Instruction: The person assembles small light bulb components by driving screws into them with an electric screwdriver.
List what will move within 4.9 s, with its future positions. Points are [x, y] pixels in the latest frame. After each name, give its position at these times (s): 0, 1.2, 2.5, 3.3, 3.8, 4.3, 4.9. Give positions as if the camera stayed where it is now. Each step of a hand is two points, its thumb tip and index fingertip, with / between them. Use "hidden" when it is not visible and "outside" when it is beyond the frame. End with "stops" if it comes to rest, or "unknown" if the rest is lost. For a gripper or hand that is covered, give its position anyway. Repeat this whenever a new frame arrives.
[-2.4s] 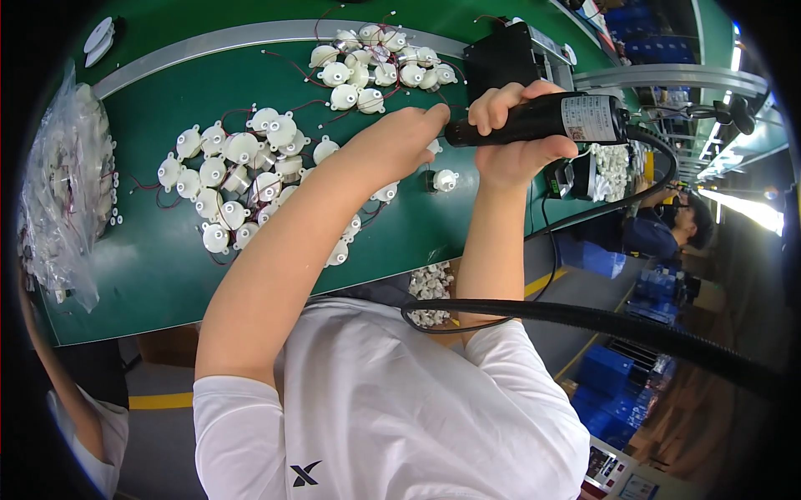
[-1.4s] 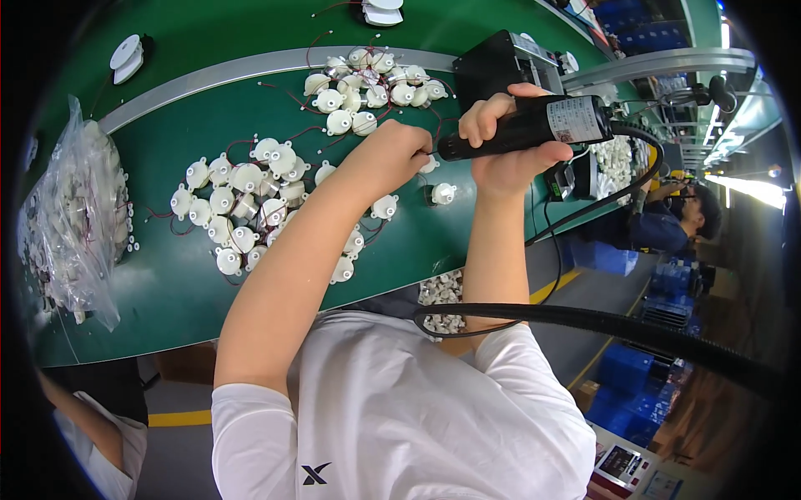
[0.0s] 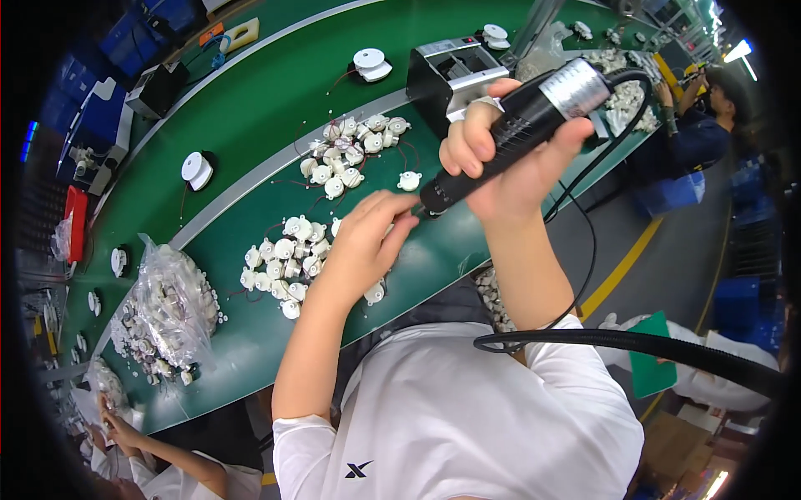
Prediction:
black electric screwdriver: [516, 135] [464, 278] [463, 301] [478, 281] [541, 219] [456, 105] [436, 112]
left hand: [409, 223]/[413, 204] [384, 331]/[395, 318] [388, 304]/[383, 301] [399, 315]/[405, 316] [407, 286]/[408, 253] [415, 198]/[401, 176] [414, 196]/[407, 182]
right hand: [603, 133]/[494, 86] [575, 269]/[416, 176] [579, 317]/[428, 237] [591, 275]/[456, 216] [626, 215]/[561, 136] [435, 121]/[427, 75] [415, 124]/[414, 83]

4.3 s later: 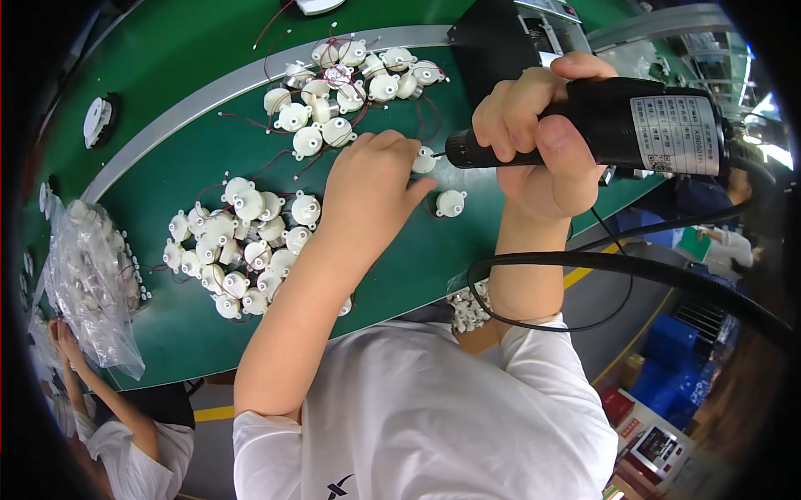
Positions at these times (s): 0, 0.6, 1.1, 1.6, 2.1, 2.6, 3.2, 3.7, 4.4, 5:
black electric screwdriver: [595, 127] [546, 109] [532, 105] [528, 104] [535, 113] [525, 126] [529, 137] [531, 137] [540, 143] [537, 149]
white round component with red wires: [423, 160] [428, 162] [431, 160] [430, 159] [426, 162] [422, 169] [439, 151] stops
right hand: [548, 130]/[565, 47] [501, 110]/[520, 41] [506, 109]/[519, 41] [491, 106]/[513, 54] [505, 124]/[514, 43] [537, 140]/[513, 49] [624, 204]/[536, 40] [643, 204]/[530, 61] [654, 218]/[532, 22] [644, 234]/[538, 31]

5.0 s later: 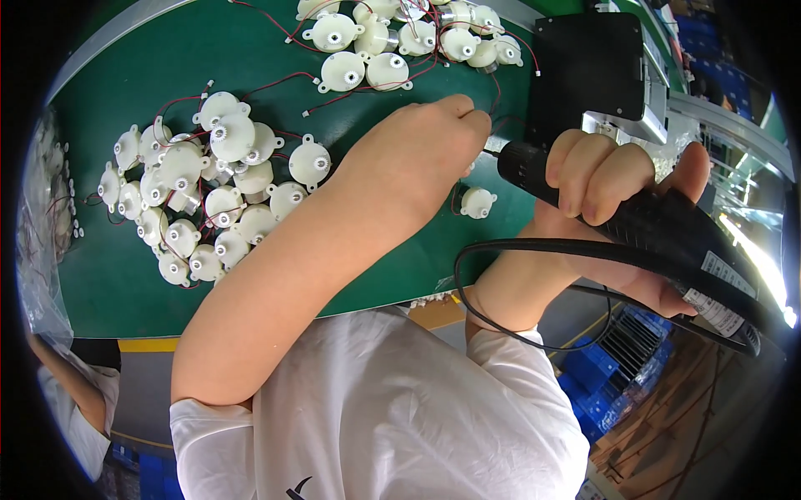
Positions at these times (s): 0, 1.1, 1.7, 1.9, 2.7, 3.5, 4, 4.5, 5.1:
black electric screwdriver: [636, 219] [637, 216] [636, 216] [637, 218] [632, 223] [638, 217] [646, 233] [657, 251] [684, 254]
white round component with red wires: [492, 146] [493, 144] [493, 146] [495, 146] [494, 145] [492, 144] [481, 151] [473, 151] [463, 150]
left hand: [457, 168]/[464, 139] [449, 162]/[463, 143] [458, 167]/[462, 140] [458, 166]/[463, 140] [446, 168]/[461, 142] [458, 166]/[465, 138] [452, 161]/[457, 147] [455, 162]/[472, 150] [377, 120]/[388, 69]
right hand: [680, 334]/[711, 130] [672, 346]/[687, 168] [677, 343]/[713, 149] [677, 343]/[709, 152] [675, 331]/[698, 166] [678, 331]/[694, 170] [658, 329]/[679, 178] [657, 330]/[680, 210] [683, 328]/[701, 171]

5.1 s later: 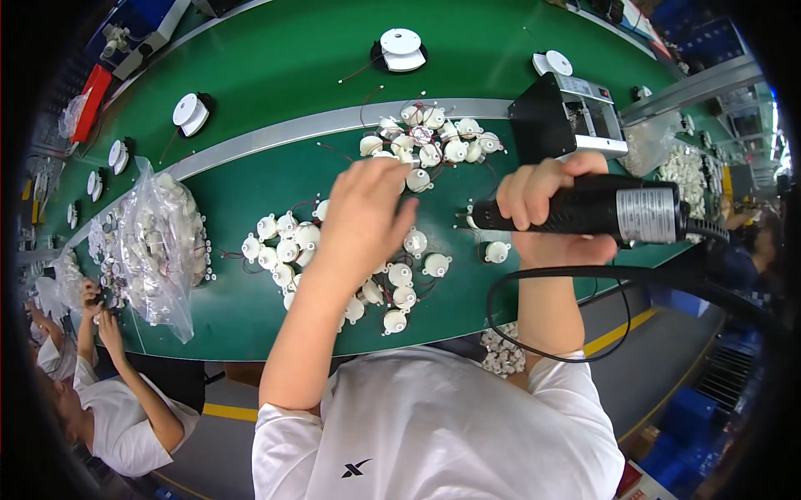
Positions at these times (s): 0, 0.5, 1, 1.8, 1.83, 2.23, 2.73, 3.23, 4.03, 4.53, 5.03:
black electric screwdriver: [582, 210] [485, 131] [464, 131] [462, 132] [464, 130] [457, 135] [460, 140] [452, 139] [461, 139] [463, 134] [494, 136]
left hand: [415, 208]/[412, 179] [394, 198]/[389, 199] [392, 199]/[391, 204] [398, 195]/[390, 197] [398, 194]/[391, 195] [397, 202]/[393, 196] [405, 196]/[398, 191] [406, 195]/[397, 191] unknown
right hand: [618, 260]/[571, 156] [448, 134]/[458, 89] [434, 133]/[444, 93] [423, 136]/[432, 92] [427, 134]/[434, 84] [554, 150]/[406, 77] [563, 158]/[412, 79] [537, 177]/[431, 99] [578, 174]/[417, 81] [562, 165]/[429, 99] [599, 168]/[472, 76]

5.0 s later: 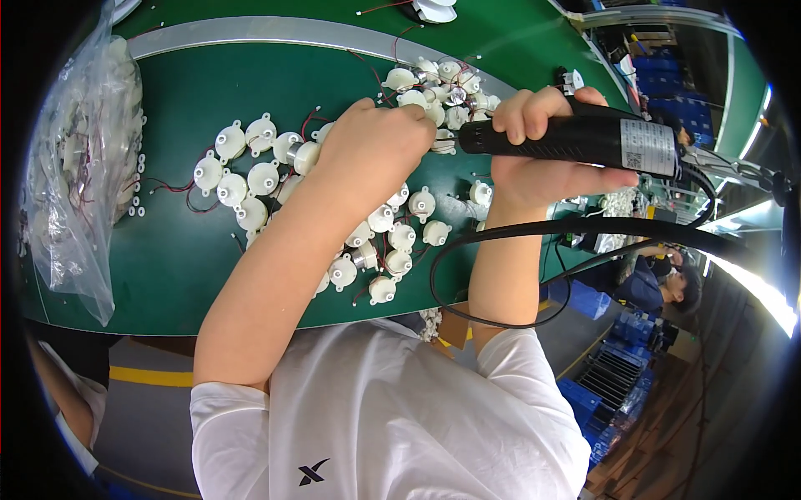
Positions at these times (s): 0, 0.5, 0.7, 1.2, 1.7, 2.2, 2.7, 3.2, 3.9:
black electric screwdriver: [571, 140] [586, 156] [587, 161] [590, 162] [590, 141] [584, 135] [578, 132] [573, 130] [570, 133]
left hand: [410, 150]/[409, 139] [426, 156]/[431, 136] [431, 156]/[430, 146] [436, 160]/[434, 144] [422, 180]/[441, 147] [423, 177]/[435, 147] [420, 176]/[436, 146] stops
right hand: [638, 202]/[586, 88] [656, 221]/[606, 78] [654, 225]/[608, 78] [655, 224]/[601, 77] [642, 203]/[594, 94] [638, 196]/[584, 93] [632, 188]/[579, 91] [630, 186]/[574, 94] [629, 192]/[569, 93]

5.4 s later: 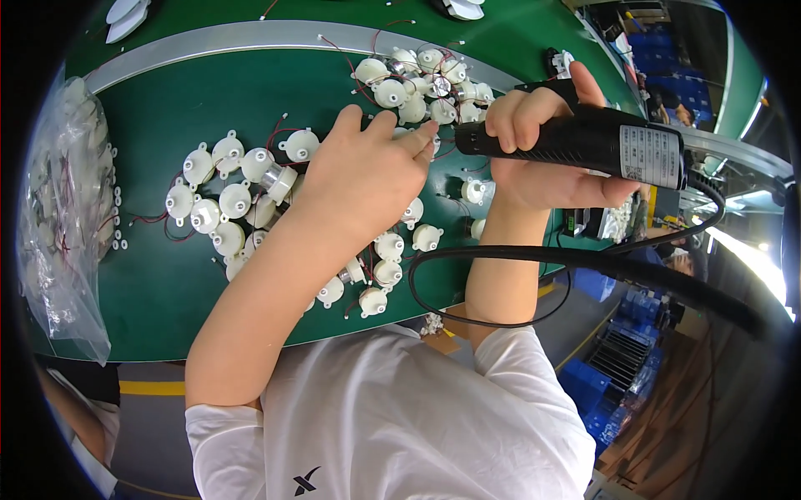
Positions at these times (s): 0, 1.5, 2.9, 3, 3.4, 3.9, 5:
black electric screwdriver: [572, 142] [591, 156] [626, 294] [609, 292] [613, 287] [621, 246] [636, 207]
white round component with red wires: [432, 145] [429, 147] [557, 119] hidden hidden hidden hidden
white round component with red wires: [478, 229] [478, 229] [478, 229] [478, 229] [478, 229] [478, 229] [460, 248]
left hand: [400, 164]/[415, 146] [412, 165]/[413, 146] [565, 133]/[567, 124] [586, 116]/[583, 96] [458, 196]/[495, 171] [454, 275]/[472, 256] [451, 262]/[460, 255]
right hand: [644, 202]/[580, 57] [657, 216]/[615, 94] [633, 327]/[624, 249] [623, 323]/[594, 246] [635, 312]/[589, 238] [649, 278]/[598, 211] [626, 194]/[645, 186]

